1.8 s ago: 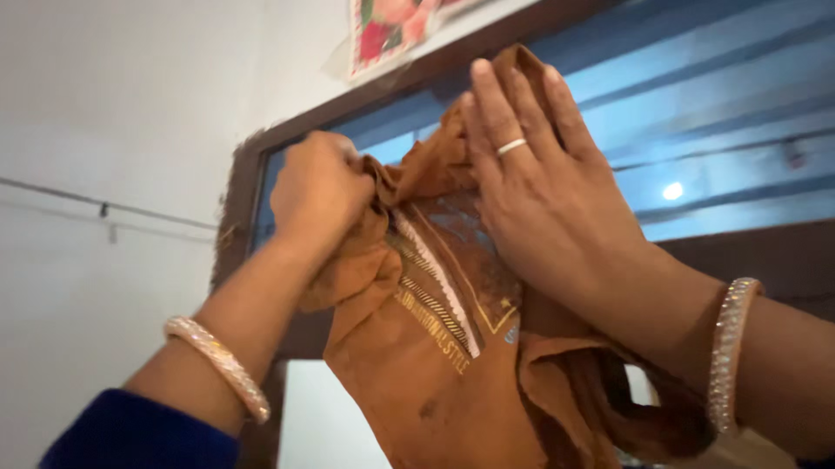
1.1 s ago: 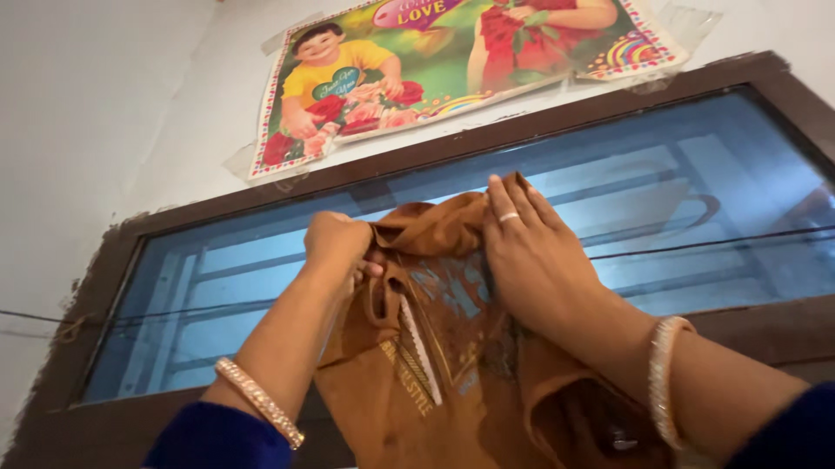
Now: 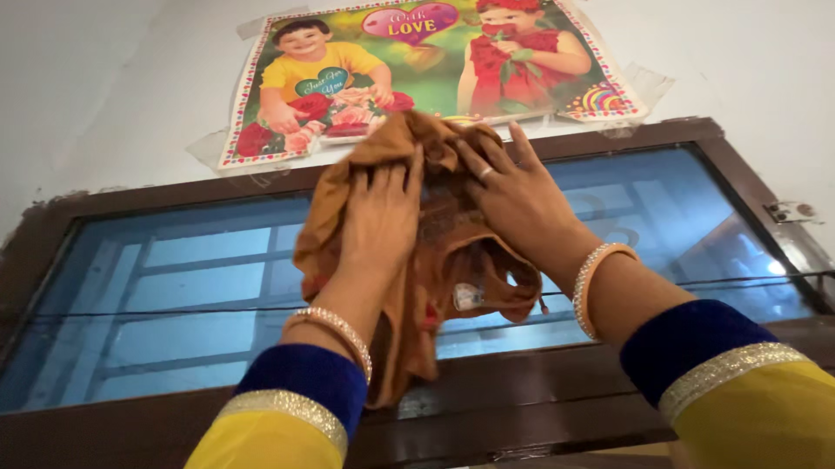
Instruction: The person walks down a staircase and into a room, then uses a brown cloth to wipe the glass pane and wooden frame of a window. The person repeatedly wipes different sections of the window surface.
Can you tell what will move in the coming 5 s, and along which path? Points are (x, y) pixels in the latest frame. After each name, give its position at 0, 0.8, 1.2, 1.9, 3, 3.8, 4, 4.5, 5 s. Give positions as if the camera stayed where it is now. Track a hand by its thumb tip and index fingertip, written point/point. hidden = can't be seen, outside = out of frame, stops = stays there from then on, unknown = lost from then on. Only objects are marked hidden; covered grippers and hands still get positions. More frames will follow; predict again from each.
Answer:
brown cloth: (411, 241) (370, 293) (307, 296) (505, 227) (371, 245) (547, 216) (522, 208) (690, 191) (630, 189)
left hand: (415, 197)/(412, 145) (369, 236)/(357, 208) (306, 230)/(279, 214) (510, 252)/(493, 212) (346, 273)/(343, 249) (435, 256)/(385, 208) (437, 254)/(389, 207) (453, 259)/(392, 209) (461, 262)/(404, 206)
right hand: (486, 202)/(469, 176) (403, 262)/(397, 233) (343, 245)/(332, 233) (544, 204)/(558, 199) (366, 220)/(349, 200) (463, 214)/(474, 201) (451, 220)/(447, 208) (653, 171)/(657, 165) (560, 178)/(565, 171)

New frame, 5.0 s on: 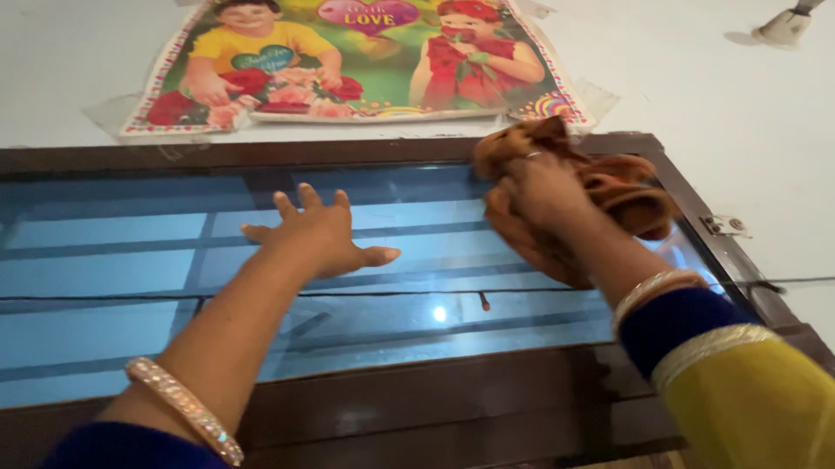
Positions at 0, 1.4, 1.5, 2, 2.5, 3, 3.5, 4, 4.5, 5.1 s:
brown cloth: (574, 198) (647, 213) (645, 214) (489, 217) (635, 218) (552, 200) (680, 212) (556, 180) (570, 193) (612, 232)
left hand: (397, 260)/(339, 197) (395, 260)/(334, 203) (395, 260)/(334, 199) (392, 279)/(327, 191) (392, 278)/(334, 190) (387, 280)/(330, 196) (385, 279)/(332, 199) (387, 279)/(334, 199) (391, 278)/(336, 211) (385, 283)/(332, 206)
right hand: (506, 183)/(512, 178) (622, 219)/(624, 181) (607, 200)/(615, 175) (430, 209)/(409, 187) (560, 176)/(565, 165) (491, 210)/(480, 166) (655, 169)/(664, 162) (473, 163)/(461, 155) (472, 198)/(467, 199) (521, 191)/(528, 184)

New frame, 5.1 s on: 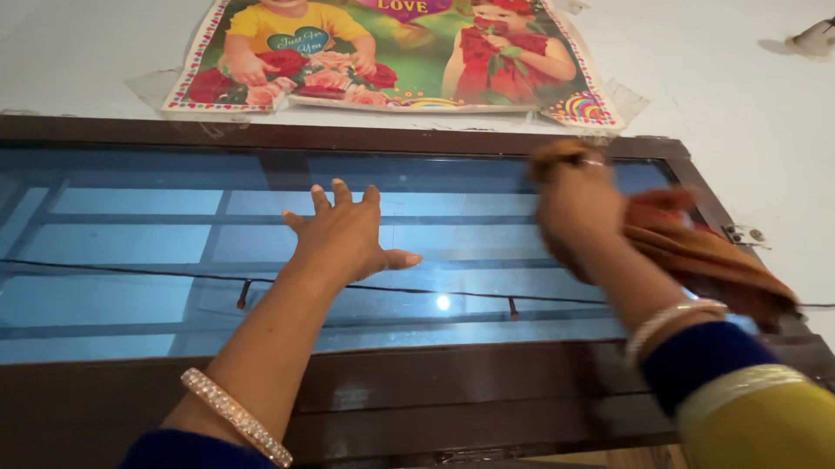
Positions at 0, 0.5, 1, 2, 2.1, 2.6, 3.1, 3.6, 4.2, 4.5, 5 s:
brown cloth: (639, 234) (581, 207) (660, 222) (639, 213) (633, 215) (556, 223) (650, 203) (521, 214) (635, 214) (485, 232) (702, 218)
left hand: (419, 269)/(369, 192) (407, 275)/(348, 205) (409, 279)/(356, 187) (407, 276)/(351, 188) (407, 276)/(352, 188) (406, 278)/(352, 191) (407, 274)/(352, 190) (404, 280)/(352, 193) (406, 281)/(351, 189) (400, 285)/(355, 201) (402, 281)/(350, 193)
right hand: (552, 189)/(558, 182) (501, 201)/(513, 177) (601, 191)/(610, 178) (587, 190)/(603, 177) (571, 190)/(587, 177) (478, 213)/(477, 196) (602, 183)/(620, 172) (435, 200)/(438, 171) (571, 182)/(583, 178) (395, 219)/(391, 203) (642, 196)/(654, 185)

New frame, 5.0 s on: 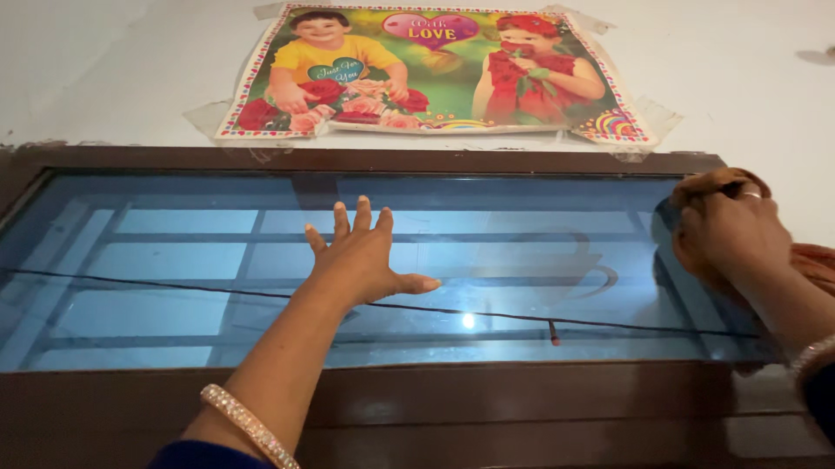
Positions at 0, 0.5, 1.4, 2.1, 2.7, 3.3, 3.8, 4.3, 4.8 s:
brown cloth: (744, 232) (535, 241) (595, 231) (703, 216) (552, 275) (712, 290) (517, 287) (413, 243) (472, 216)
left hand: (435, 297)/(382, 212) (434, 300)/(376, 208) (433, 300)/(379, 208) (430, 299)/(378, 213) (424, 304)/(375, 216) (455, 275)/(400, 194) (497, 249)/(487, 145) (409, 184)/(407, 175) (548, 224)/(537, 218)
right hand: (677, 210)/(689, 198) (440, 221)/(433, 209) (495, 185)/(507, 184) (652, 206)/(674, 188) (493, 272)/(488, 269) (651, 209)/(638, 190) (516, 158)/(497, 161) (672, 325)/(652, 295) (677, 322)/(663, 307)

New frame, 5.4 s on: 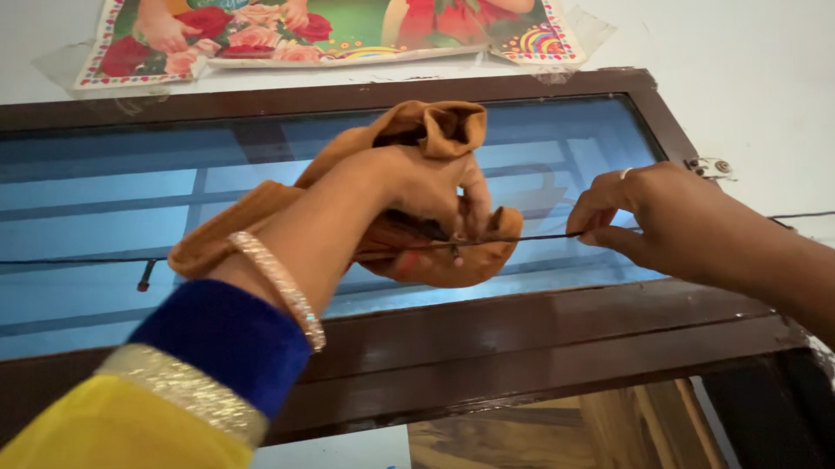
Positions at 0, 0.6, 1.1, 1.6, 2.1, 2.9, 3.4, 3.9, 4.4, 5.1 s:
brown cloth: (398, 195) (468, 216) (369, 192) (239, 248) (410, 415) (474, 377) (625, 383) (665, 360) (585, 357) (730, 331)
left hand: (456, 236)/(475, 231) (558, 187)/(579, 193) (437, 159)/(455, 151) (162, 76)/(150, 33) (435, 320)/(436, 311) (488, 254)/(491, 250) (572, 399)/(589, 324) (568, 387)/(532, 309) (471, 369)/(449, 319) (428, 344)/(413, 305)
right hand: (581, 242)/(571, 229) (583, 248)/(569, 234) (580, 248)/(566, 234) (575, 249)/(561, 231) (573, 236)/(566, 234) (517, 416)/(521, 345) (630, 332)/(640, 320) (591, 306)/(614, 296) (481, 326)/(481, 300) (667, 292)/(663, 251)

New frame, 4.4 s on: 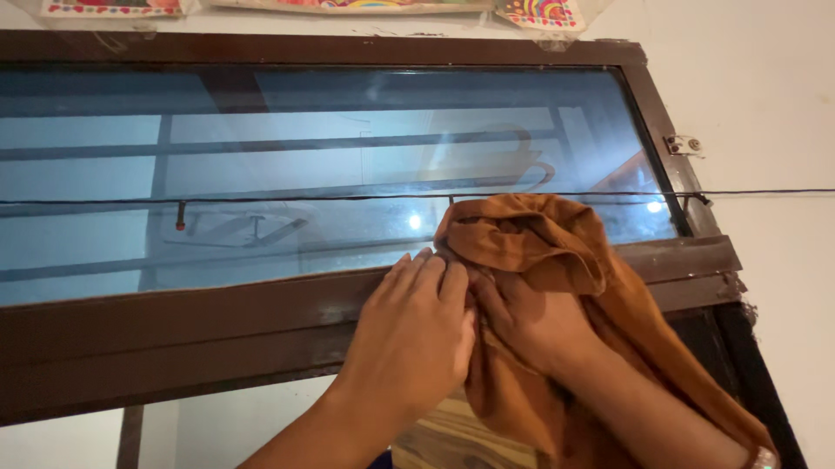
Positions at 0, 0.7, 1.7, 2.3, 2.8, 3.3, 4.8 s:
brown cloth: (568, 306) (680, 286) (655, 294) (616, 302) (482, 297) (361, 301) (178, 383)
left hand: (472, 316)/(454, 273) (437, 294)/(425, 260) (453, 279)/(422, 265) (453, 284)/(421, 270) (357, 296)/(336, 281) (208, 301)/(193, 282) outside/(6, 286)
right hand: (481, 279)/(479, 257) (634, 253)/(634, 218) (603, 241)/(614, 212) (534, 250)/(534, 245) (409, 281)/(405, 264) (250, 313)/(235, 276) (7, 303)/(30, 280)

